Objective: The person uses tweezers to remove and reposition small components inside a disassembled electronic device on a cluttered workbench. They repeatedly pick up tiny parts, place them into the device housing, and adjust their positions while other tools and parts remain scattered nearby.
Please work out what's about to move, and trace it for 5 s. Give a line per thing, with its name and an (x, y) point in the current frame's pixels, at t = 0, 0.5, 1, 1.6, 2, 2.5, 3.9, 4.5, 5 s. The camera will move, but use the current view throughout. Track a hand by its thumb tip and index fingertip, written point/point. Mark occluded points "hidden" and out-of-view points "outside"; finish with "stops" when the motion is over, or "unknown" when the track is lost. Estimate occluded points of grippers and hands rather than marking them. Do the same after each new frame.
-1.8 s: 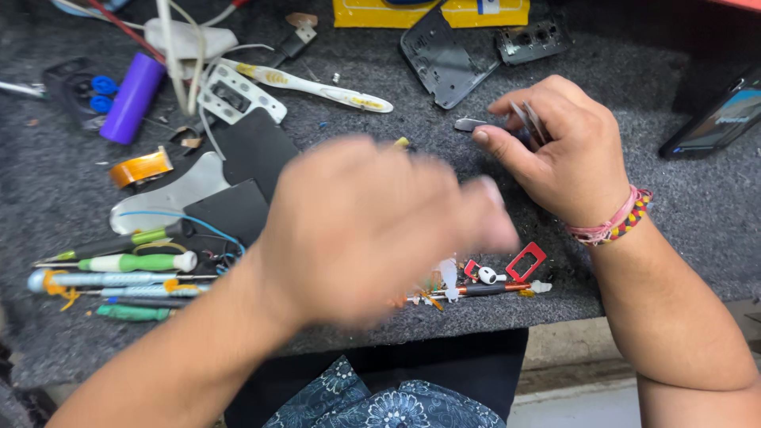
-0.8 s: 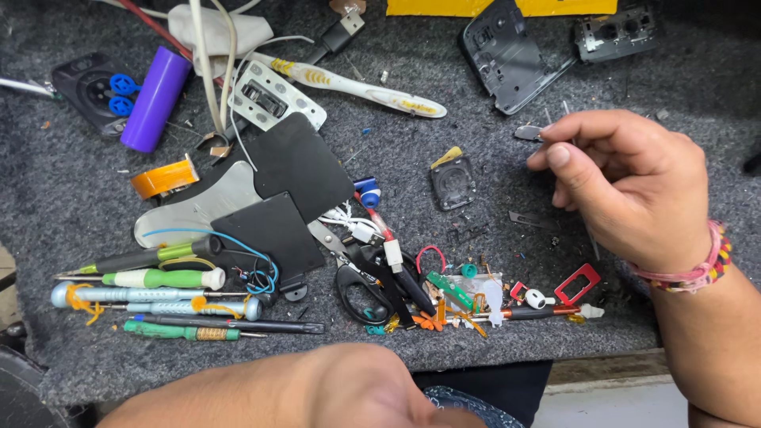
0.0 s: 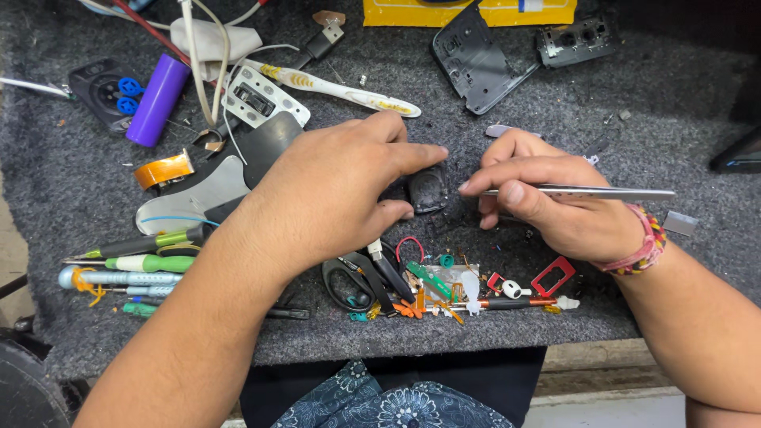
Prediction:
metal tweezers: (577, 193) (568, 192) (534, 206) (530, 205) (522, 216) (529, 205) (538, 195) (544, 195) (548, 184)
left hand: (405, 217)/(441, 155) (424, 222)/(415, 159) (421, 218)/(423, 168) (421, 218)/(422, 172) (417, 216)/(418, 171) (417, 218)/(419, 174) (422, 222)/(420, 149) (418, 214)/(415, 162) (420, 216)/(421, 161)
right hand: (504, 194)/(473, 193) (497, 199)/(514, 193) (464, 205)/(485, 202) (459, 207)/(484, 205) (454, 207)/(477, 207) (455, 203)/(483, 206) (481, 204)/(498, 199) (480, 200)/(504, 197) (488, 189)/(510, 185)

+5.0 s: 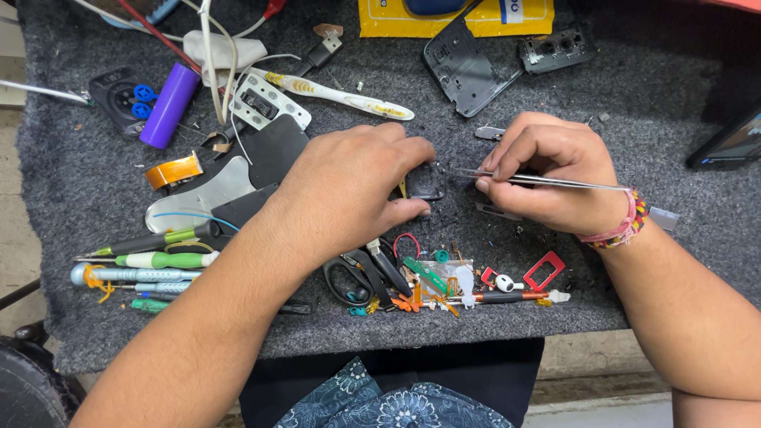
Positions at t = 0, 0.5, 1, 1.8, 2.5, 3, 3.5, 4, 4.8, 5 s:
metal tweezers: (541, 181) (551, 186) (584, 143) (563, 165) (519, 173) (496, 197) (511, 176) (508, 171) (496, 179) (503, 182)
small black device housing with yellow flex cable: (424, 183) (423, 184) (424, 192) (422, 169) (422, 161) (421, 164) (422, 161) (418, 159) (423, 162) (424, 161)
left hand: (421, 212)/(421, 160) (421, 213)/(422, 164) (430, 208)/(423, 160) (424, 176)/(417, 166) (416, 163)/(418, 139) (412, 163)/(417, 143) (416, 163)/(417, 142) (420, 166)/(419, 141) (426, 175)/(415, 159) (428, 175)/(417, 158)
right hand: (485, 187)/(506, 182) (487, 187)/(510, 185) (589, 102)/(543, 143) (493, 172)/(503, 153) (457, 169)/(475, 156) (444, 180)/(461, 173) (454, 180)/(459, 155) (522, 163)/(549, 135) (475, 187)/(483, 165) (480, 185)/(496, 170)

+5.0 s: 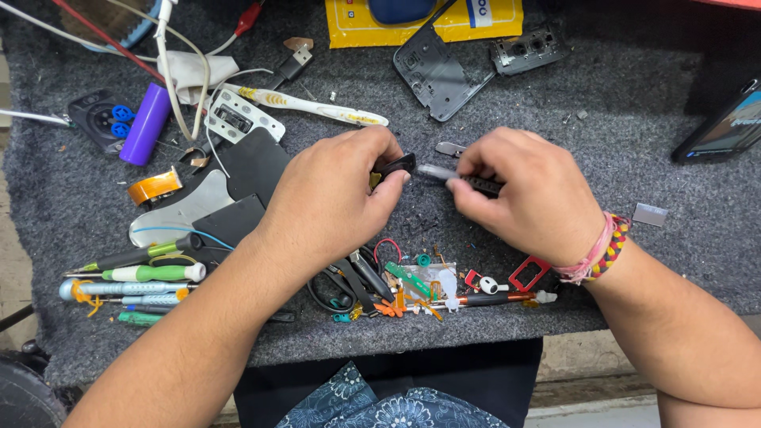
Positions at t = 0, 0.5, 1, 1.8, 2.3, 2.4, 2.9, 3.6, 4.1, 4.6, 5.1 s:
metal tweezers: (479, 183) (467, 154) (466, 157) (481, 166) (471, 188) (471, 186) (483, 187) (502, 192) (472, 181) (449, 173) (445, 172)
small black device housing with yellow flex cable: (398, 165) (419, 149) (422, 151) (450, 156) (451, 176) (452, 175) (454, 179) (455, 181) (420, 152) (412, 170) (414, 172)
left hand: (402, 178)/(392, 163) (422, 163)/(406, 157) (427, 165)/(419, 151) (428, 188)/(436, 170) (430, 207)/(439, 192) (428, 210)/(441, 189) (429, 222)/(440, 189) (464, 229)/(447, 183) (438, 182)/(420, 137) (419, 195)/(415, 149) (420, 194)/(419, 150)
right hand: (456, 187)/(472, 171) (467, 170)/(468, 166) (466, 173)/(465, 160) (484, 184)/(468, 180) (473, 193)/(482, 178) (473, 199)/(479, 185) (477, 203)/(480, 191) (487, 194)/(503, 174) (494, 150)/(490, 140) (454, 186)/(449, 174) (451, 183)/(444, 171)

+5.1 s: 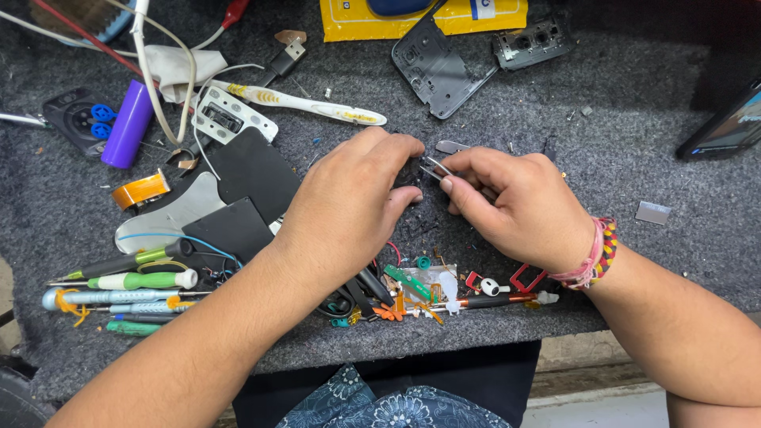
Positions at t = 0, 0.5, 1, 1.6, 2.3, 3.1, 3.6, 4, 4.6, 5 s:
metal tweezers: (442, 172) (430, 172) (439, 173) (440, 179) (427, 176) (519, 184) (534, 151) (523, 149) (506, 170) (478, 199)
small black device housing with yellow flex cable: (410, 174) (415, 180) (415, 181) (419, 175) (401, 178) (402, 182) (401, 193) stops
left hand: (417, 197)/(415, 151) (419, 195)/(414, 163) (418, 194)/(416, 164) (423, 191)/(422, 151) (405, 204)/(397, 134) (409, 211)/(404, 139) (397, 232)/(405, 144) (405, 227)/(407, 152) (402, 224)/(406, 155) (403, 220)/(406, 157)
right hand: (448, 185)/(440, 172) (446, 201)/(441, 171) (444, 180)/(439, 180) (446, 193)/(444, 179) (434, 186)/(432, 171) (505, 144)/(473, 132) (466, 183)/(450, 167) (457, 178)/(463, 162) (439, 185)/(450, 171) (424, 198)/(429, 186)

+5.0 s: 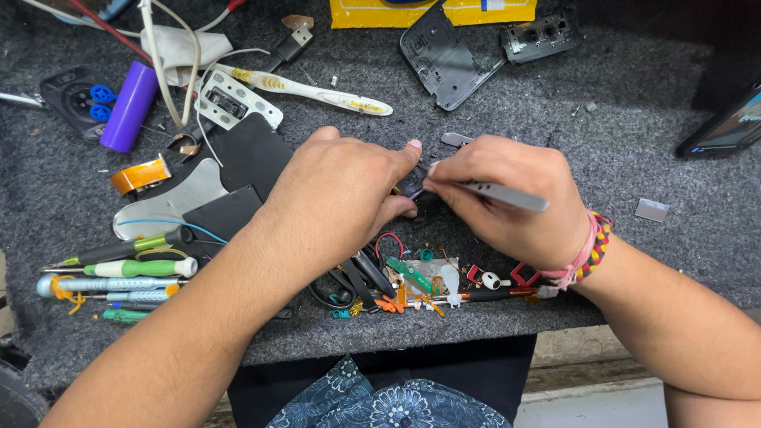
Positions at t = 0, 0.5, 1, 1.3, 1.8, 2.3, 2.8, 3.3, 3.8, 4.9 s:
metal tweezers: (487, 190) (521, 127) (513, 163) (505, 159) outside outside outside (666, 122) (556, 89) (587, 112)
small black device housing with yellow flex cable: (411, 182) (415, 180) (404, 183) (408, 181) (412, 177) (410, 176) (412, 173) (412, 173) (435, 171) (437, 169)
left hand: (410, 212)/(414, 148) (408, 211)/(416, 146) (401, 219)/(406, 156) (403, 214)/(407, 159) (405, 211)/(411, 156) (407, 207)/(412, 152) (408, 205)/(412, 150) (409, 204)/(414, 148) (424, 200)/(436, 145) (419, 198)/(427, 150)
right hand: (433, 189)/(438, 176) (453, 160)/(466, 148) (451, 184)/(463, 179) (446, 180)/(456, 169) outside outside outside (653, 125)/(625, 129) (551, 64)/(503, 113) (575, 85)/(535, 106)

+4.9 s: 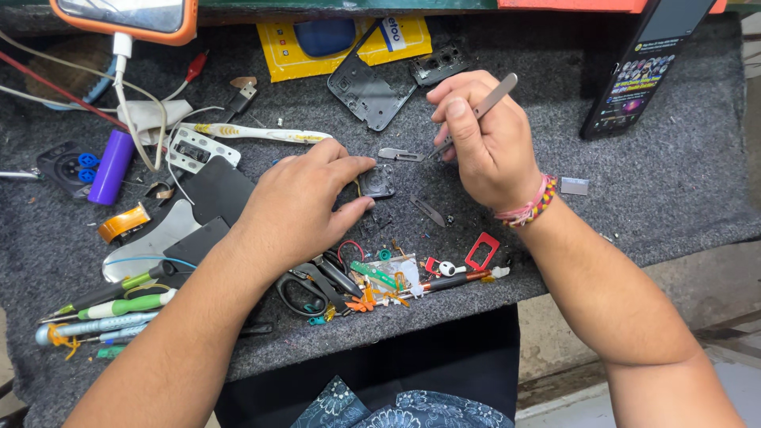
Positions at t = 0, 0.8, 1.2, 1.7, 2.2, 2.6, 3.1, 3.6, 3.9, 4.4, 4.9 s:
metal tweezers: (473, 115) (443, 132) (452, 132) (440, 159) (442, 159) (443, 162) (444, 161) (663, 86) hidden hidden hidden
left hand: (366, 208)/(366, 167) (364, 209)/(364, 170) (364, 210)/(364, 174) (364, 212)/(365, 176) (364, 207)/(362, 198) (361, 200)/(351, 190) (359, 203)/(363, 170) (371, 214)/(368, 172) (372, 212)/(370, 172) (380, 214)/(380, 169) (394, 228)/(402, 203)
right hand: (454, 96)/(438, 118) (401, 171)/(414, 149) (408, 163)/(418, 149) (396, 184)/(404, 179) (399, 187)/(407, 182) (403, 189)/(410, 185) (398, 188)/(405, 180) (618, 70)/(588, 70) (739, 51)/(708, 38) (729, 57)/(697, 42) (714, 65)/(686, 66)

